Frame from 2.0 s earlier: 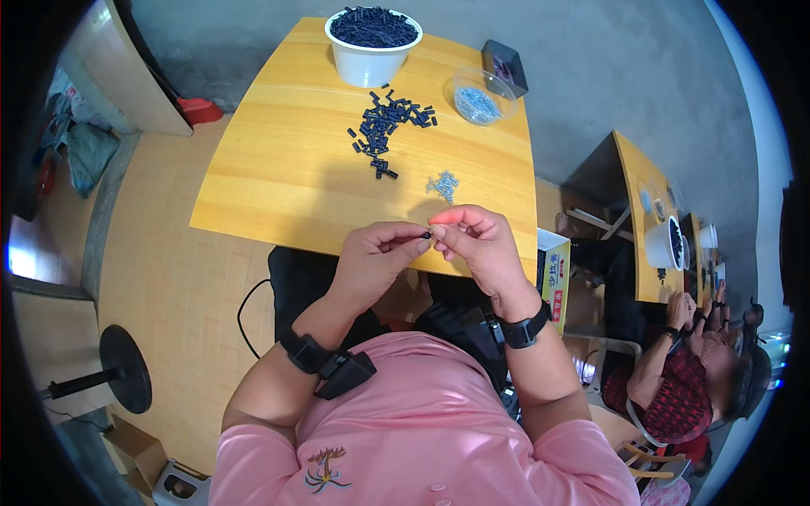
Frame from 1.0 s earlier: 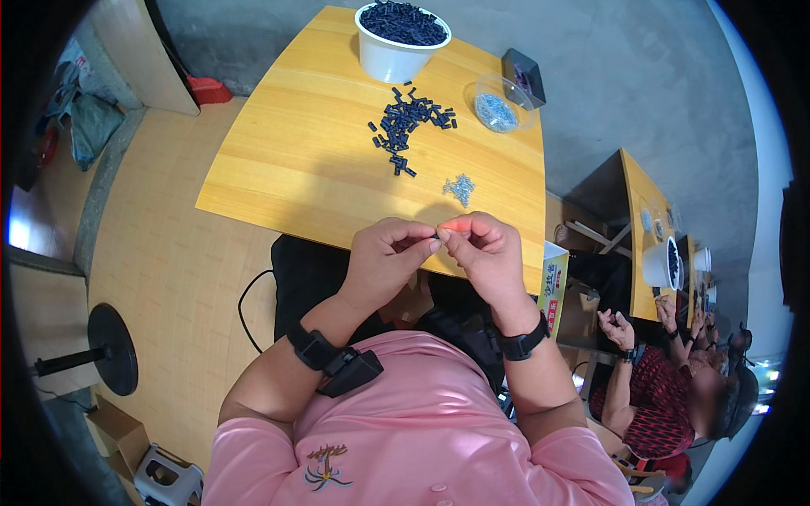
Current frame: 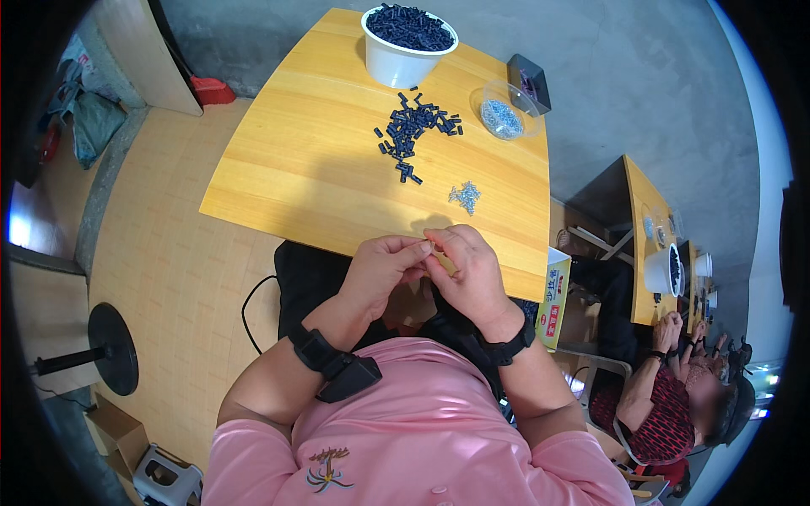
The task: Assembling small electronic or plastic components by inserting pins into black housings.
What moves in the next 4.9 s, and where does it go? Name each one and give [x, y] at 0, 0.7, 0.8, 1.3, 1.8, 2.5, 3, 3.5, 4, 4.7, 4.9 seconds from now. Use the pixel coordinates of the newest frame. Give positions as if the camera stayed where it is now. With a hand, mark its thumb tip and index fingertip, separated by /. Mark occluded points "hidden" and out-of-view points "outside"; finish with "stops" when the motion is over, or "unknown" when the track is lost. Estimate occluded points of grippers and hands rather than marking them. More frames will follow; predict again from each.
black plastic housing: [430, 245] [415, 229] [408, 219] [381, 199] [380, 201] [383, 204] [395, 210] [432, 241] [442, 246] [437, 249] [435, 249]
black plastic housing: hidden hidden hidden hidden hidden [388, 150] [427, 193] [448, 239] [450, 244] [443, 248] [440, 248]
small silver metal pin: hidden hidden hidden [385, 200] [384, 203] [387, 205] [398, 212] [435, 241] [444, 246] hidden hidden
left hand: [427, 243]/[432, 248] [415, 235]/[421, 238] [404, 224]/[410, 227] [377, 203]/[383, 202] [377, 205]/[382, 204] [380, 208]/[385, 206] [392, 214]/[394, 213] [430, 248]/[429, 240] [440, 256]/[440, 248] [437, 257]/[434, 247] [436, 256]/[432, 248]
right hand: [433, 257]/[433, 236] [430, 247]/[426, 228] [433, 226]/[432, 213] [412, 152]/[412, 149] [398, 148]/[399, 147] [396, 150]/[400, 151] [429, 201]/[432, 198] [456, 244]/[453, 237] [457, 249]/[457, 243] [453, 249]/[452, 245] [449, 248]/[449, 243]

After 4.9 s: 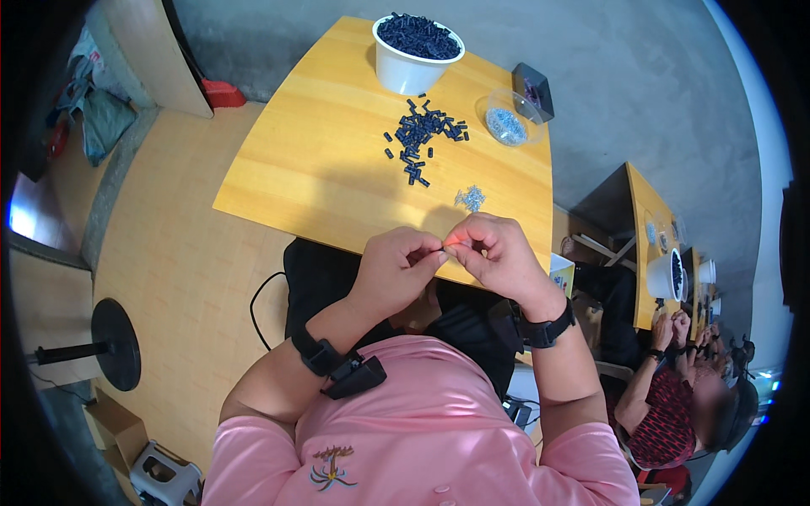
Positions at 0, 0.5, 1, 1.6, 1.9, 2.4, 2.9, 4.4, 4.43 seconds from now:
black plastic housing: [440, 249] [440, 237] [442, 239] [442, 233] [441, 242] [441, 248] [445, 251] hidden hidden
black plastic housing: [445, 248] [445, 234] [445, 235] [445, 232] [444, 241] [444, 247] [446, 250] hidden hidden
left hand: [442, 256]/[438, 248] [438, 243]/[440, 241] [438, 243]/[442, 243] [436, 238]/[445, 243] [434, 247]/[441, 249] [440, 254]/[440, 249] [443, 254]/[445, 258] [417, 282]/[420, 287] [416, 283]/[420, 287]
right hand: [454, 248]/[454, 243] [450, 240]/[447, 227] [452, 241]/[450, 228] [443, 251]/[450, 222] [450, 258]/[447, 234] [451, 247]/[454, 240] [450, 253]/[453, 244] [426, 291]/[434, 271] [426, 292]/[434, 273]

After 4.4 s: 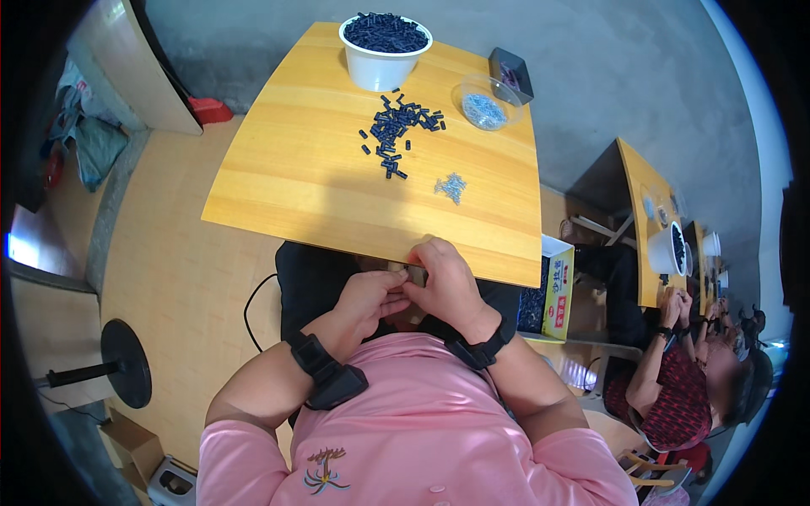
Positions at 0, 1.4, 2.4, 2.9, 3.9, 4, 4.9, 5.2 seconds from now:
left hand: [404, 272]/[408, 276] [406, 265]/[414, 264] [424, 264]/[436, 262] [424, 257]/[438, 263] [424, 274]/[430, 283] [425, 274]/[431, 283] [390, 336]/[390, 332] [390, 340]/[391, 336]
right hand: [413, 280]/[419, 260] [415, 274]/[421, 264] [438, 277]/[442, 255] [438, 274]/[442, 251] [581, 269]/[587, 266] [587, 270]/[591, 269] [427, 356]/[415, 355] [421, 343]/[416, 338]

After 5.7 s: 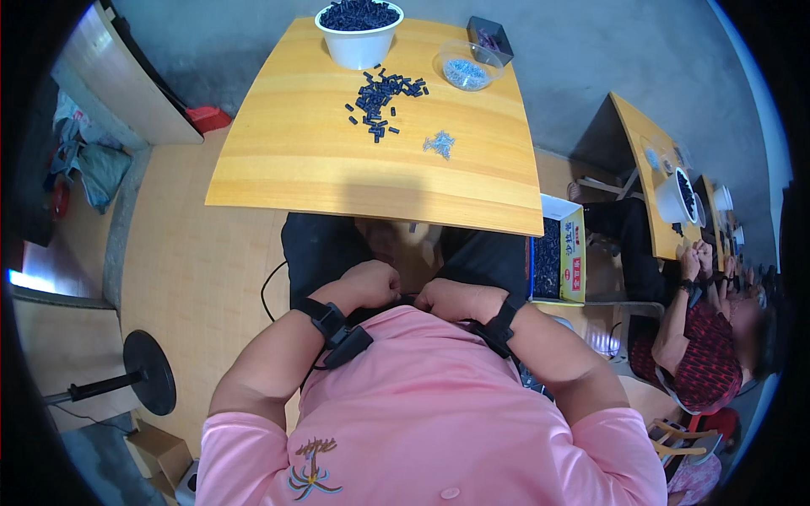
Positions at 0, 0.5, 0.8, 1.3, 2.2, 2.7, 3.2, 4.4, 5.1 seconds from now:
left hand: [396, 298]/[393, 293] [394, 296]/[393, 291] [397, 292]/[394, 287] [399, 311]/[394, 299] [396, 292]/[392, 286] [396, 289]/[391, 282] [399, 294]/[392, 282] [407, 309]/[419, 306] [388, 269]/[392, 253]
right hand: [424, 325]/[414, 318] [406, 313]/[405, 309] [406, 312]/[405, 307] [412, 314]/[409, 311] [413, 317]/[404, 313] [424, 341]/[425, 338] [427, 325]/[426, 325] [433, 272]/[439, 271] [441, 268]/[444, 266]

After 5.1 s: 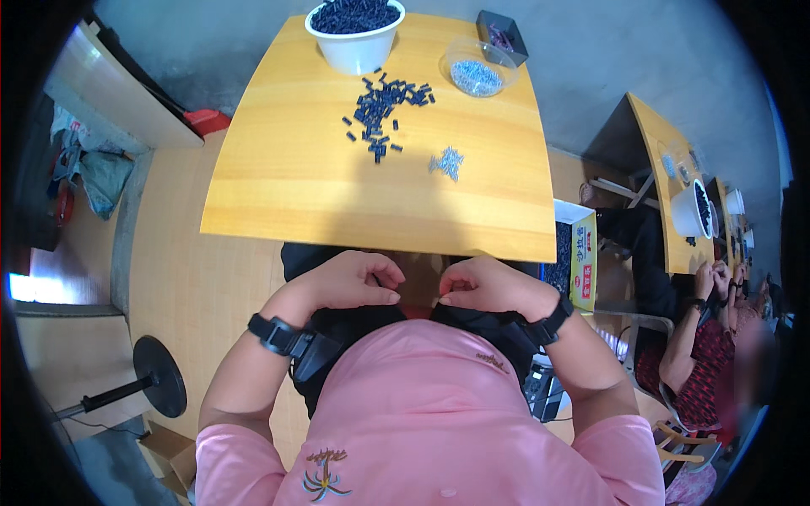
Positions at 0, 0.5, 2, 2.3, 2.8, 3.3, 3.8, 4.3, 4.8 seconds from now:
left hand: [391, 302]/[396, 282] [363, 178]/[365, 174] [383, 203]/[383, 196] [413, 277]/[418, 271] [399, 328]/[403, 322] [410, 322]/[397, 324] [406, 330]/[390, 332] [398, 322]/[397, 318] [404, 324]/[397, 327]
right hand: [446, 300]/[450, 296] [418, 214]/[427, 211] [440, 316]/[422, 315] [435, 334]/[423, 329] [418, 336]/[423, 334] [418, 330]/[427, 325] [418, 330]/[426, 329] [425, 348]/[421, 340] [420, 348]/[412, 338]

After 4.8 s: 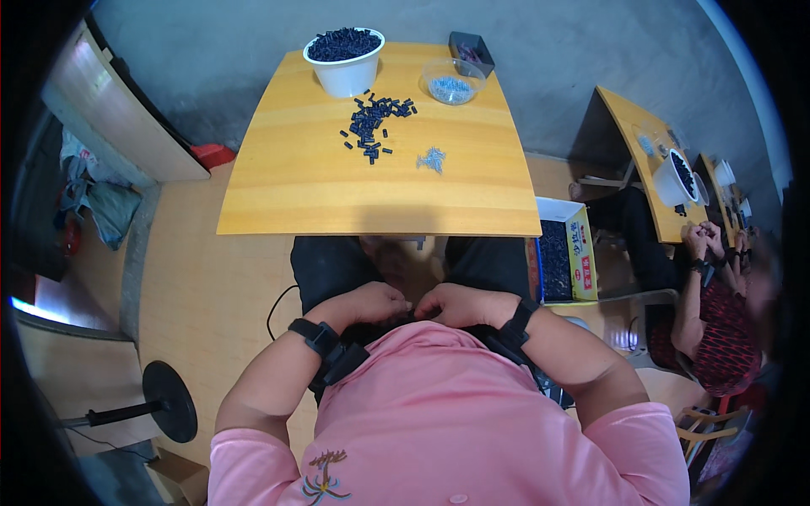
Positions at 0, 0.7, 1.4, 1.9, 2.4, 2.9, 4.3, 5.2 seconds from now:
left hand: [407, 311]/[401, 317] [419, 326]/[403, 328] [416, 319]/[408, 318] [417, 308]/[408, 302] [416, 307]/[409, 304] [410, 340]/[404, 341] [334, 197]/[343, 200] [348, 177]/[352, 176]
right hand: [424, 329]/[416, 322] [432, 344]/[424, 339] [432, 337]/[428, 331] [431, 337]/[429, 337] [432, 336]/[427, 335] [429, 332]/[428, 332] [452, 287]/[459, 284] [418, 226]/[420, 225]

